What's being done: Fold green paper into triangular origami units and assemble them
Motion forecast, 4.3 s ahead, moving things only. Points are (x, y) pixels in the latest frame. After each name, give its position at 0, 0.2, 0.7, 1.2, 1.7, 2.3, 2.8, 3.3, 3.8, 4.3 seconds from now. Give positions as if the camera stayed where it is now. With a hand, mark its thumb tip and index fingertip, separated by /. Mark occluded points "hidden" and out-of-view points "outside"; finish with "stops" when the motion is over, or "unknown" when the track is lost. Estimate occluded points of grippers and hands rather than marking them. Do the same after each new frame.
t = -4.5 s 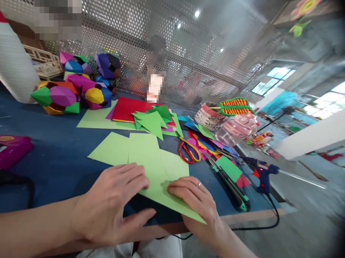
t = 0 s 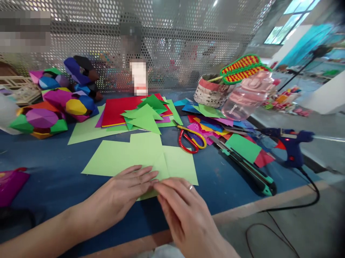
light green paper sheet with folded corner: (148, 162) (148, 162) (145, 161) (145, 160) (148, 165) (142, 162) (141, 162) (143, 164) stops
scissors with red and yellow handles: (188, 135) (188, 135) (188, 135) (188, 135) (188, 137) (164, 184) (145, 188) (172, 180) (196, 176) (185, 180)
left hand: (138, 187)/(161, 183) (137, 187)/(160, 184) (137, 187)/(161, 184) (145, 190)/(160, 176) (148, 176)/(155, 164) (147, 178)/(158, 156) (141, 174)/(155, 168) (145, 178)/(157, 160) stops
right hand: (165, 194)/(153, 186) (169, 163)/(159, 164) (151, 162)/(157, 159) (158, 191)/(153, 167) (189, 140)/(186, 133) (143, 190)/(152, 171) (129, 184)/(136, 178) (159, 174)/(164, 168) (183, 170)/(188, 165) (172, 175)/(177, 167)

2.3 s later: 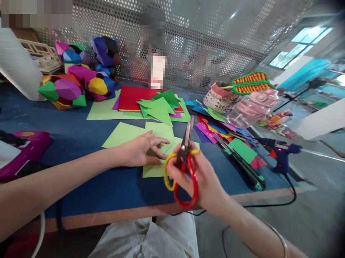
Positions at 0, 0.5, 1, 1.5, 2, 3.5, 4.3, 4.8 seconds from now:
scissors with red and yellow handles: (184, 163) (166, 165) (188, 163) (207, 163) (199, 164) (160, 166) (157, 166) (203, 164)
left hand: (161, 161)/(172, 143) (156, 156)/(169, 153) (159, 161)/(171, 147) (159, 161)/(169, 147) (159, 162)/(168, 149) (152, 153)/(164, 156) (155, 155)/(159, 158) (158, 156)/(169, 152)
right hand: (169, 164)/(176, 151) (153, 160)/(160, 156) (177, 157)/(181, 153) (196, 157)/(201, 154) (187, 160)/(191, 154) (154, 157)/(161, 153) (146, 161)/(151, 153) (192, 158)/(196, 152)

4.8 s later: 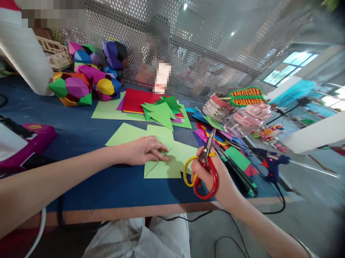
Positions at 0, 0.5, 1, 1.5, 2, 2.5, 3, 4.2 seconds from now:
light green paper sheet with folded corner: (160, 150) (163, 152) (167, 156) (167, 162) (168, 162) (155, 148) stops
scissors with red and yellow handles: (203, 166) (192, 149) (184, 137) stops
black and green utility knife: (238, 173) (238, 173) (238, 173) (228, 159) (188, 130) (179, 143) (179, 154) (181, 157)
left hand: (159, 158)/(169, 155) (164, 148)/(166, 143) (169, 162)/(171, 152) (169, 167)/(175, 148) (153, 153)/(162, 147) (155, 146)/(152, 145) (153, 144)/(147, 143) (153, 150)/(164, 143)
right hand: (192, 161)/(195, 156) (192, 146)/(191, 138) (213, 142)/(211, 132) (237, 173)/(233, 163) (183, 135)/(181, 129) (181, 141)/(175, 143) (184, 153)/(174, 150) (185, 167)/(174, 154)

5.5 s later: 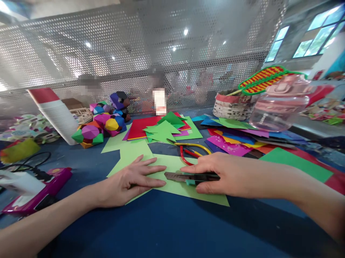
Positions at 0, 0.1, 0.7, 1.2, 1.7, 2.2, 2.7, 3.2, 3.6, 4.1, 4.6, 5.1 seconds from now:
light green paper sheet with folded corner: (154, 172) (154, 171) (152, 171) (152, 172) (151, 171) (150, 171) (147, 172) stops
black and green utility knife: (194, 178) (194, 178) (192, 179) (191, 179) (192, 170) (192, 170) (190, 171) (190, 174) (191, 176) (190, 176) (189, 176) (191, 182)
left hand: (150, 184)/(167, 183) (150, 186)/(168, 184) (153, 192)/(166, 169) (151, 183)/(163, 165) (149, 189)/(169, 188) (149, 194)/(172, 182) (149, 194)/(168, 185) (150, 196)/(160, 163) (150, 194)/(158, 163) (150, 194)/(158, 163) (150, 195)/(159, 164) (150, 195)/(163, 171)
right hand: (198, 189)/(179, 171) (197, 189)/(179, 171) (193, 189)/(175, 172) (194, 187)/(176, 173) (193, 177)/(178, 162) (192, 176)/(181, 161) (189, 178)/(178, 161) (191, 183)/(180, 166) (193, 187)/(180, 170) (190, 184)/(179, 168) (190, 184)/(178, 169) (191, 191)/(176, 174)

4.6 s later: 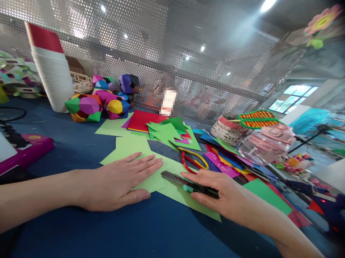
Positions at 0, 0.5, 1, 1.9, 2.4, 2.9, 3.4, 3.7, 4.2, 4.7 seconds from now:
light green paper sheet with folded corner: (151, 171) (150, 171) (148, 170) (148, 169) (147, 169) (147, 169) (146, 171) stops
black and green utility knife: (191, 186) (193, 192) (193, 193) (193, 196) (192, 197) (192, 201) (190, 211) (189, 218) (185, 223) (181, 231)
left hand: (150, 196)/(163, 165) (150, 196)/(166, 173) (153, 186)/(167, 175) (152, 186)/(168, 176) unknown
right hand: (192, 194)/(179, 175) (193, 201)/(178, 180) (193, 201)/(178, 180) (193, 204)/(177, 179) (193, 206)/(178, 182) (191, 208)/(175, 185) (189, 217)/(170, 193) (186, 227)/(170, 200) (183, 236)/(167, 208) (180, 245)/(165, 210)

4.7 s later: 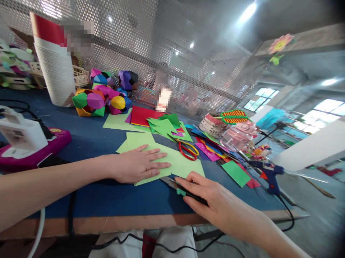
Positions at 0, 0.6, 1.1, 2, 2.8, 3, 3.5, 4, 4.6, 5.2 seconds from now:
black and green utility knife: (186, 191) (181, 193) (176, 195) (196, 187) (196, 188) (198, 184) (194, 190) (182, 197) (173, 199) (170, 200)
right hand: (186, 198)/(173, 181) (182, 200)/(168, 183) (178, 203)/(164, 185) (197, 192)/(187, 178) (196, 193)/(187, 174) (198, 191)/(190, 173) (194, 194)/(185, 176) (181, 201)/(172, 181) (174, 205)/(162, 185) (172, 207)/(160, 187)

